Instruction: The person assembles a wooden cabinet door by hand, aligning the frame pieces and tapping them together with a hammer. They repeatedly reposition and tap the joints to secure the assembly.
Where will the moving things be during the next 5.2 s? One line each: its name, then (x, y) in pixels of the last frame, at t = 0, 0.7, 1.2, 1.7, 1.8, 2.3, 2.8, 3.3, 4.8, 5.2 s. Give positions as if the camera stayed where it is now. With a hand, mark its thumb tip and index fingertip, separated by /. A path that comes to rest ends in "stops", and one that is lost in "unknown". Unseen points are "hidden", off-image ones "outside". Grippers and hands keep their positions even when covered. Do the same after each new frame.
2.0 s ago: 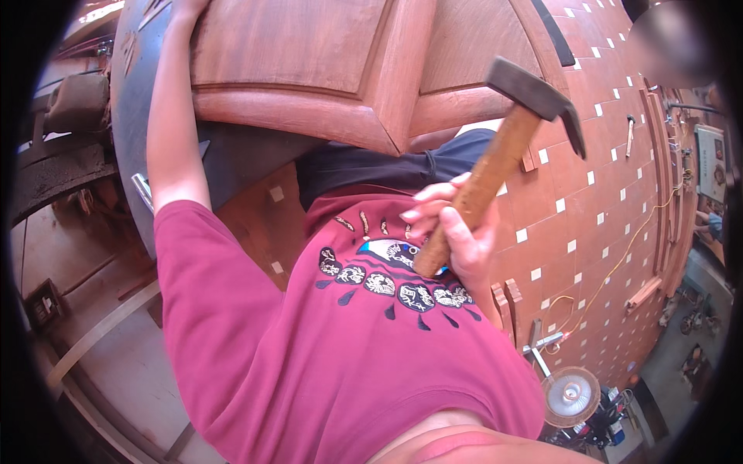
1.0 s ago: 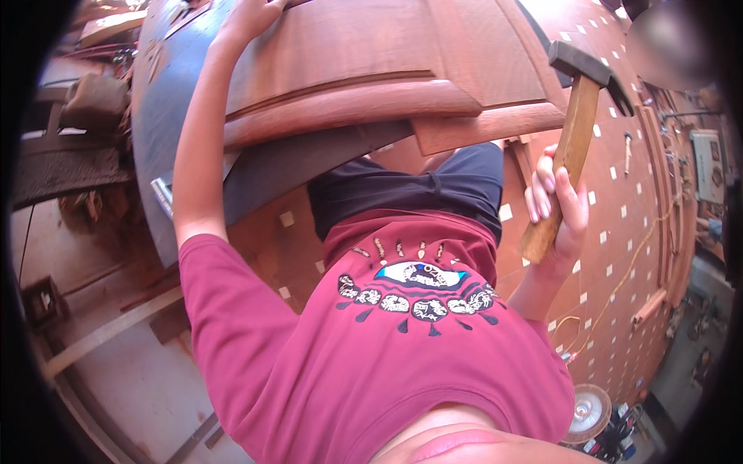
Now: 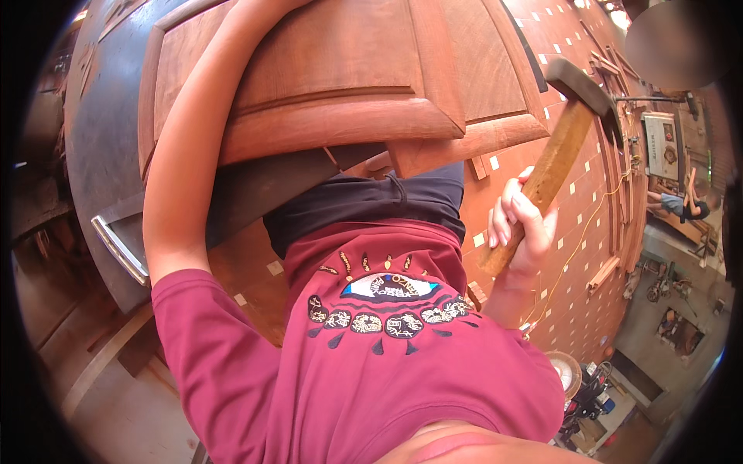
wooden-handled claw hammer: (556, 160) (485, 165) (476, 180) (471, 175) (488, 186) (473, 175) (504, 142) (489, 83) (504, 41) (510, 52)
small wooden raised-panel cabinet door: (304, 49) (298, 50) (294, 53) (283, 58) (283, 58) (277, 52) (279, 55) (285, 75) (253, 62) (264, 60)
left hand: outside outside outside outside outside outside outside outside (431, 121)/(392, 45) (439, 137)/(393, 78)
right hand: (510, 191)/(512, 170) (453, 223)/(457, 198) (440, 234)/(448, 205) (429, 231)/(438, 202) (443, 227)/(453, 201) (433, 233)/(443, 204) (483, 192)/(482, 168) (484, 131)/(478, 109) (497, 90)/(493, 74) (502, 74)/(498, 66)

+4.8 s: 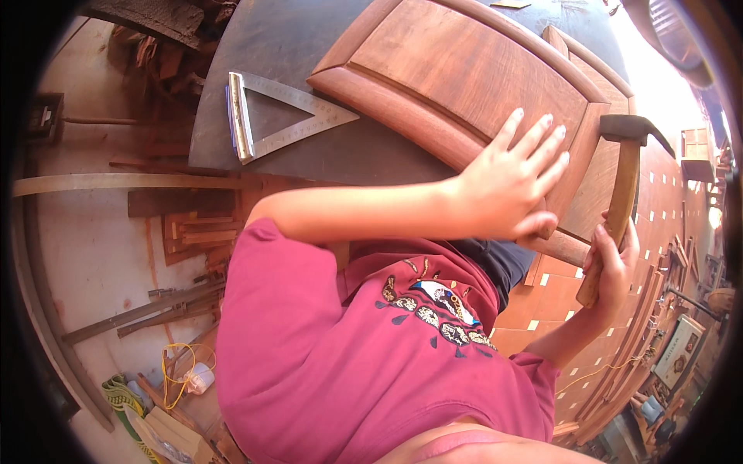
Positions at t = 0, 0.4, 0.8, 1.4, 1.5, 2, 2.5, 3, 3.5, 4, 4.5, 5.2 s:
wooden-handled claw hammer: (625, 191) (628, 205) (621, 209) (622, 212) (625, 218) (627, 227) (630, 225) (622, 205) (606, 207) stops
small wooden raised-panel cabinet door: (464, 79) (477, 86) (482, 89) (467, 111) (465, 109) (466, 108) (465, 112) (457, 124) (444, 142) (439, 135) (434, 127) (457, 24)
left hand: (553, 215)/(563, 148) (548, 228)/(550, 170) (520, 223)/(537, 179) (454, 255)/(485, 216) (450, 253)/(485, 214) (465, 252)/(484, 211) (407, 246)/(416, 250) (431, 228)/(450, 228) (393, 238)/(426, 230) (399, 188)/(405, 171) (382, 191)/(396, 166) (379, 180)/(375, 94)
right hand: (601, 223)/(605, 210) (610, 214)/(610, 206) (602, 223)/(611, 208) (600, 229)/(611, 211) (606, 227)/(611, 210) (612, 226)/(608, 212) (614, 216)/(604, 215) (603, 190)/(592, 218) (584, 131)/(583, 148) (545, 95)/(545, 129) (529, 100)/(530, 124) (645, 127)/(618, 106)

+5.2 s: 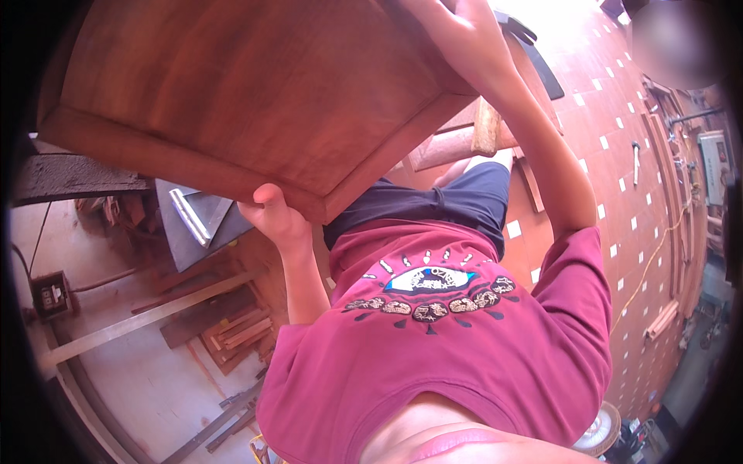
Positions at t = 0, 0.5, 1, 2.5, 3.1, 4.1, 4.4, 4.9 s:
wooden-handled claw hammer: (490, 79) (490, 79) (490, 79) (490, 79) (490, 79) (498, 77) (510, 77) (541, 143)
small wooden raised-panel cabinet door: (250, 64) (316, 12) outside (371, 24) (367, 18) (375, 29) (385, 32) (385, 36)
left hand: (257, 201)/(245, 148) (251, 106)/(250, 80) (269, 17)/(280, 15) (294, 12)/(305, 32) (306, 19)/(312, 45) (314, 38)/(305, 74) (327, 44)/(301, 89) (432, 95)/(427, 56)
right hand: outside outside/(432, 23) outside/(445, 7) outside (427, 12)/(462, 29) (486, 40)/(513, 33) (499, 88)/(524, 88) (533, 176)/(540, 156)

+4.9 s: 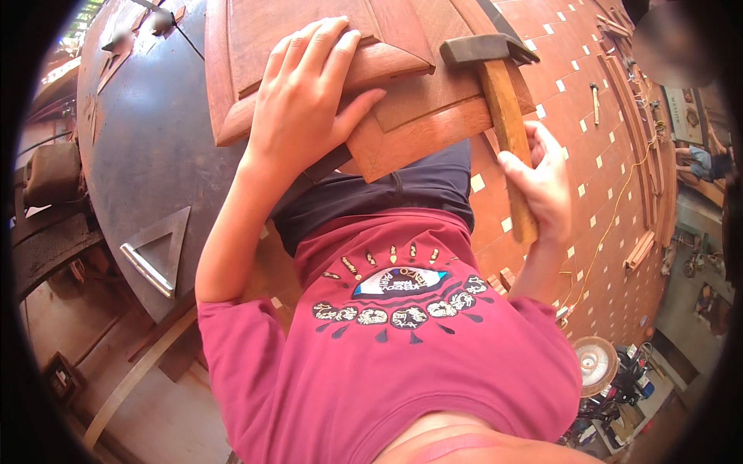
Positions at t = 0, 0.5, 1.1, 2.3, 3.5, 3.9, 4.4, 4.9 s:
wooden-handled claw hammer: (506, 116) (506, 148) (460, 151) (502, 156) (491, 58) (489, 66) (549, 84) (537, 76)
small wooden raised-panel cabinet door: (304, 17) (311, 19) (308, 34) (298, 43) (275, 25) (297, 19) (363, 4) (360, 0)
left hand: (371, 81)/(359, 35) (369, 80)/(375, 44) (369, 85)/(365, 38) (344, 75)/(331, 54) (374, 73)/(332, 59) (213, 55)/(202, 77) (325, 77)/(292, 104) outside
right hand: (500, 157)/(505, 131) (475, 179)/(490, 155) (425, 180)/(449, 159) (466, 198)/(501, 173) (486, 83)/(500, 58) (487, 74)/(490, 59) (526, 81)/(535, 72) (499, 61)/(521, 68)

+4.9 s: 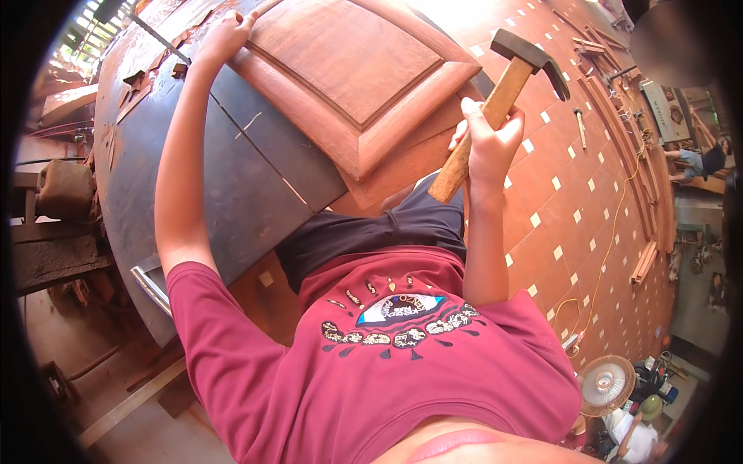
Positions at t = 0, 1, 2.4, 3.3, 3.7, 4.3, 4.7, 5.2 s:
wooden-handled claw hammer: (497, 104) (506, 185) (489, 135) (392, 214) (399, 203) (472, 169) (486, 182) (474, 211)
small wooden raised-panel cabinet door: (351, 56) (358, 107) (362, 72) (313, 128) (287, 167) (327, 66) (313, 84) (329, 96)
left hand: (257, 15)/(239, 21) (221, 121)/(199, 119) (297, 32)/(284, 36) (232, 97)/(226, 118) (217, 152)/(222, 168) (250, 69)/(243, 73) (301, 94)/(285, 61) (334, 136)/(307, 50)
right hand: (468, 98)/(489, 102) (472, 203)/(495, 184) (473, 152)/(495, 142) (380, 220)/(375, 212) (387, 203)/(379, 200) (477, 170)/(451, 167) (500, 170)/(471, 179) (475, 203)/(457, 203)

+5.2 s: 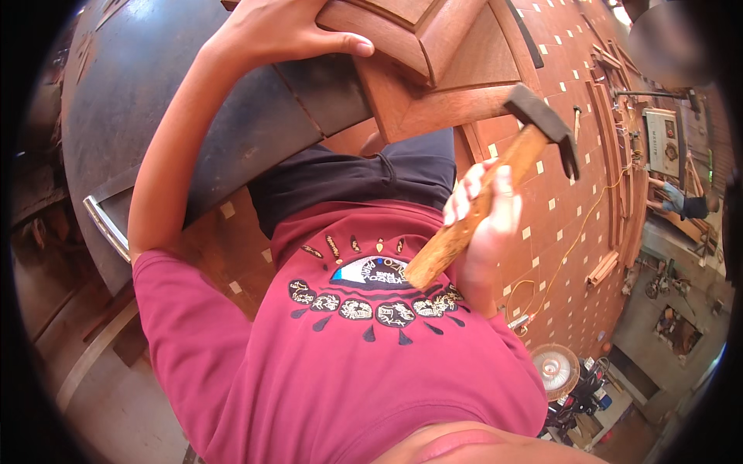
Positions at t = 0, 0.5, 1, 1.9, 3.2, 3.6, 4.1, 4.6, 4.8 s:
wooden-handled claw hammer: (504, 176) (527, 170) (522, 166) (501, 172) (513, 142) (514, 135) stops
small wooden raised-panel cabinet door: (371, 6) (400, 2) outside (396, 3) outside outside outside stops
left hand: (363, 51)/outside (429, 48)/outside (418, 50)/outside (416, 56)/outside (413, 59)/outside (410, 67)/(398, 21) (411, 65)/(395, 23) (417, 65)/(396, 22) (415, 73)/(393, 26)
right hand: (509, 169)/(486, 163) (541, 164)/(517, 151) (535, 158)/(509, 144) (505, 162)/(484, 149) (516, 143)/(493, 134) (516, 131)/(494, 126) (515, 124)/(495, 121) (509, 120)/(491, 120) (515, 121)/(492, 120)

